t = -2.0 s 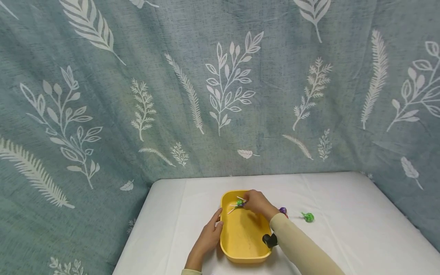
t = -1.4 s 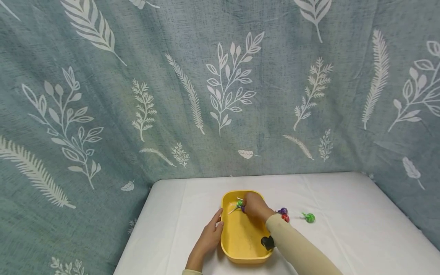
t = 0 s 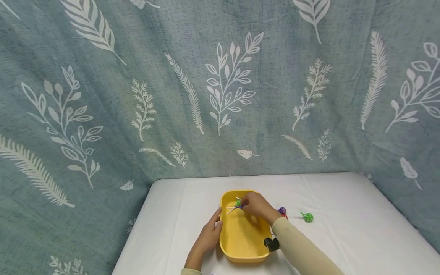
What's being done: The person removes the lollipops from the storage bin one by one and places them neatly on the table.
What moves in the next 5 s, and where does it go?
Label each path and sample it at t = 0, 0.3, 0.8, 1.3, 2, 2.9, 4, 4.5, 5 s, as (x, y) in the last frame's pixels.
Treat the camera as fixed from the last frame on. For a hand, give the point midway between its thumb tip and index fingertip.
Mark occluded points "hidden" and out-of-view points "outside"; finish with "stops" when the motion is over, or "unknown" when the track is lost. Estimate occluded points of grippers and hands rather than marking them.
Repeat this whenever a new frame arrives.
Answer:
purple lollipop: (242, 205) (246, 202) (249, 201) (259, 202) (277, 210) (299, 220) (308, 225) stops
right hand: (247, 205) (248, 201) (251, 201) (260, 201) (278, 208) (300, 217) (311, 221) (312, 221) (310, 214)

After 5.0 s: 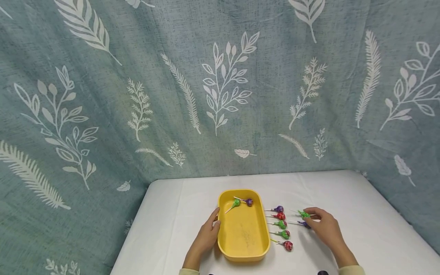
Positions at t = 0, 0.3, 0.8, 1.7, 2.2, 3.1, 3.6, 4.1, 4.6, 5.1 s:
purple lollipop: (248, 202) (248, 202) (248, 202) (248, 202) (248, 202) (243, 202) (239, 206) (237, 209) (238, 204) (243, 203)
right hand: (307, 212) (294, 207) (273, 200) (253, 194) (249, 193) (247, 199) (242, 207) (241, 209) (241, 204) (246, 201)

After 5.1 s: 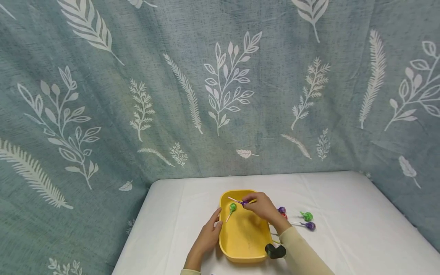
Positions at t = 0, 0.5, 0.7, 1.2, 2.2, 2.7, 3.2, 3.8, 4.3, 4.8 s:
purple lollipop: (245, 203) (252, 205) (255, 206) (262, 210) (280, 218) (295, 222) (305, 227) (311, 232) stops
right hand: (247, 202) (255, 202) (257, 203) (265, 206) (282, 213) (297, 217) (307, 222) (314, 225) stops

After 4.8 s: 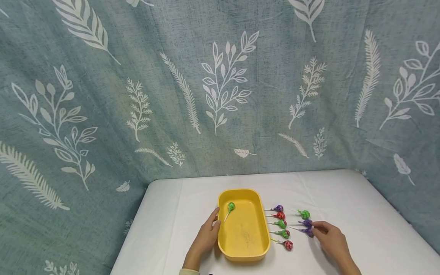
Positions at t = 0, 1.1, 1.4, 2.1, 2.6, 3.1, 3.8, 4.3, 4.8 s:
right hand: (315, 223) (287, 207) (278, 204) (261, 197) (248, 197) (242, 197) (235, 201) (235, 203) (237, 206)

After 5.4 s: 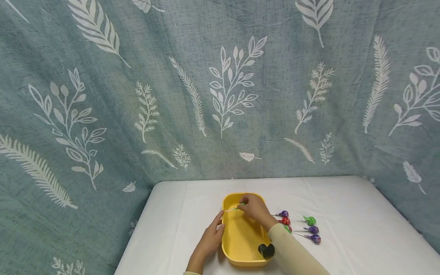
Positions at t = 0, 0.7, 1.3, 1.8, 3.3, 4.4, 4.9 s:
green lollipop: (241, 206) (249, 206) (255, 207) (262, 210) (289, 225) (316, 242) (319, 248)
right hand: (243, 202) (249, 203) (257, 204) (262, 207) (288, 220) (314, 236) (318, 244)

